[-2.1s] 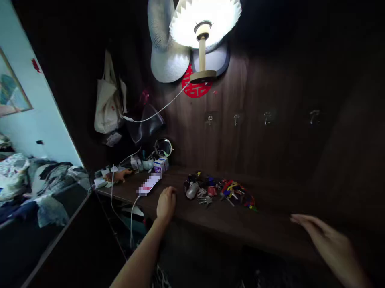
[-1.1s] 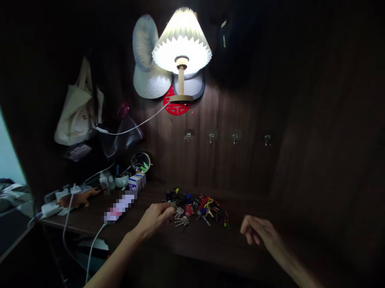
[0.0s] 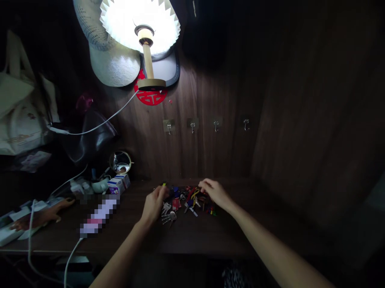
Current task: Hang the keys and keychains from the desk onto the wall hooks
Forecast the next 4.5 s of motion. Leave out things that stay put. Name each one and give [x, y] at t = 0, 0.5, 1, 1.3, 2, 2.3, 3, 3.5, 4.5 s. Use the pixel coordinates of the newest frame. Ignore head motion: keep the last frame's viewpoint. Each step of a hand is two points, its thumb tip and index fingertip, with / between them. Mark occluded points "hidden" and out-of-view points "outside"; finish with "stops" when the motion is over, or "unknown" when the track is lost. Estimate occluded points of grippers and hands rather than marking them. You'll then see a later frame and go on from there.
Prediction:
key with yellow tag: [164, 186] [164, 186] [164, 186] [164, 186] [164, 186] [163, 186] [165, 158] [167, 140] [169, 139]
multicolored cord keychain: [199, 201] [193, 199] [212, 198] [221, 200] stops
silver fob with dark keys: [152, 211] [150, 213] [143, 211] [139, 209] hidden hidden [145, 196] stops
left hand: [164, 186]/[169, 194] [170, 205]/[175, 203] [163, 212]/[172, 209] [156, 206]/[164, 202] [157, 188]/[159, 186] [161, 182]/[166, 182] [164, 152]/[167, 155] [167, 136]/[166, 136] [162, 160]/[162, 160]
right hand: [200, 181]/[199, 188] [195, 199]/[192, 198] [215, 199]/[214, 202] [203, 194]/[197, 190] [190, 199]/[190, 203] stops

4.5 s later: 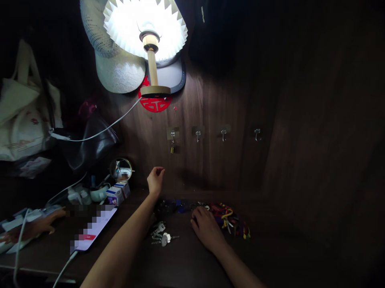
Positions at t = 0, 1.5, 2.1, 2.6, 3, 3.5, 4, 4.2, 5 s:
small dark key on ring: hidden hidden [182, 219] [187, 219] [190, 216] [189, 211] [175, 158] [172, 149] [174, 149]
left hand: [163, 170]/[164, 169] [163, 201]/[163, 203] [183, 209]/[183, 214] [185, 213]/[186, 215] [192, 220]/[192, 213] [189, 211]/[190, 210] [174, 154]/[173, 156] [171, 143]/[170, 145] [171, 156]/[171, 154]
right hand: [194, 219]/[193, 219] [194, 220]/[192, 221] [188, 223]/[188, 226] [193, 222]/[192, 223] [196, 215]/[195, 217] [198, 214]/[197, 217] [199, 210]/[198, 212] [198, 210]/[197, 215] [197, 210]/[197, 216]

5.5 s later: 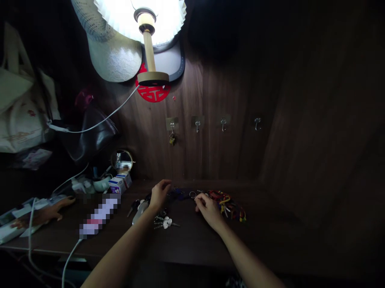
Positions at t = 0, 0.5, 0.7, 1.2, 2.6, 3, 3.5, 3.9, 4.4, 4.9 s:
small dark key on ring: hidden hidden hidden [186, 200] [192, 203] [190, 202] [189, 201] [187, 203] [184, 201] [185, 170]
left hand: [169, 185]/[172, 183] [175, 201]/[176, 191] [172, 198]/[173, 197] [182, 196]/[184, 195] [188, 202]/[190, 202] [187, 202]/[189, 203] [188, 203]/[190, 203] [182, 200]/[184, 202] [180, 198]/[182, 200] [170, 195]/[169, 191]
right hand: [196, 198]/[195, 204] [195, 199]/[195, 204] [195, 200]/[195, 204] [195, 201]/[193, 202] [196, 200]/[193, 199] [195, 204]/[190, 196] [196, 206]/[186, 196] [196, 202]/[191, 201] [189, 197]/[185, 199] [188, 165]/[188, 169]

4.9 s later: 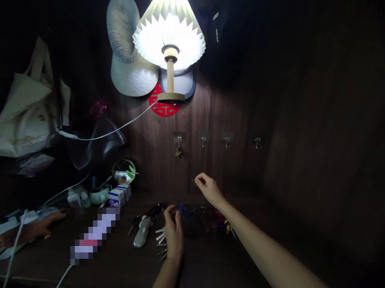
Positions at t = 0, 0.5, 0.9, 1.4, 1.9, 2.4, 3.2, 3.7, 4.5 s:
small dark key on ring: [194, 185] [181, 151] [180, 150] [181, 154] stops
black-headed key on ring: hidden hidden hidden hidden hidden [196, 226] [193, 214] [193, 215] [189, 177]
left hand: [177, 211]/[175, 207] [178, 211]/[178, 208] [179, 210]/[180, 208] [174, 209]/[175, 208] [168, 209]/[169, 207] [179, 211]/[181, 211] [189, 215]/[191, 214] [189, 214]/[191, 212] [184, 211]/[188, 213]
right hand: [196, 179]/[196, 183] [182, 147]/[181, 149] [182, 146]/[180, 148] [188, 174]/[186, 175] [194, 217]/[189, 219] [194, 219]/[194, 224] [197, 216]/[196, 211] [197, 217]/[195, 218] [189, 172]/[190, 176]

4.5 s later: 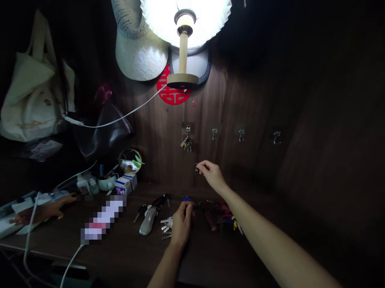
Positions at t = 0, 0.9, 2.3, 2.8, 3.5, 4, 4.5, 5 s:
black-headed key on ring: [197, 170] [189, 143] [191, 146] stops
silver key bunch with round-headed key: [167, 235] [167, 235] [167, 235] [167, 235] [167, 235] [185, 241] [192, 224] [191, 223]
left hand: [191, 204]/[194, 206] [192, 204]/[196, 209] [189, 203]/[193, 208] [157, 193]/[164, 194] [172, 228]/[177, 225] [184, 246]/[182, 236] [188, 221]/[188, 227] [189, 221]/[189, 229]
right hand: [198, 165]/[198, 169] [189, 136]/[188, 139] [204, 206]/[202, 203] [207, 213]/[202, 214] [190, 237]/[178, 229] [189, 233]/[187, 237] [199, 216]/[196, 216] [193, 224]/[192, 225]

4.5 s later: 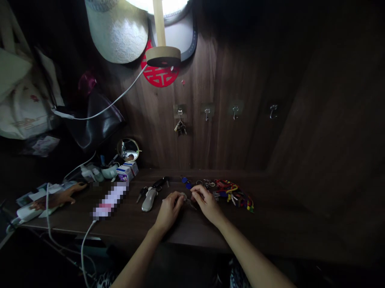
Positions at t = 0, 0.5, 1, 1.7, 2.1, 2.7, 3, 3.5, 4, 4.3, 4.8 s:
silver key bunch with round-headed key: [185, 198] [184, 198] [186, 194] [189, 148] [183, 129] [183, 129] stops
left hand: [184, 197]/[185, 202] [184, 197]/[185, 203] [180, 194]/[182, 194] [175, 190]/[176, 192] [174, 189]/[176, 192] [174, 188]/[177, 192] [175, 189]/[177, 193] [174, 189]/[176, 192] [158, 186]/[162, 187] [156, 188]/[158, 187] [167, 198]/[173, 191]
right hand: [194, 193]/[191, 192] [188, 199]/[187, 200] [192, 189]/[191, 193] [190, 140]/[190, 144] [185, 120]/[183, 123] [185, 121]/[184, 123] [183, 119]/[181, 121] [190, 136]/[189, 138] [190, 173]/[190, 177] [181, 192]/[176, 191] [180, 200]/[176, 200]

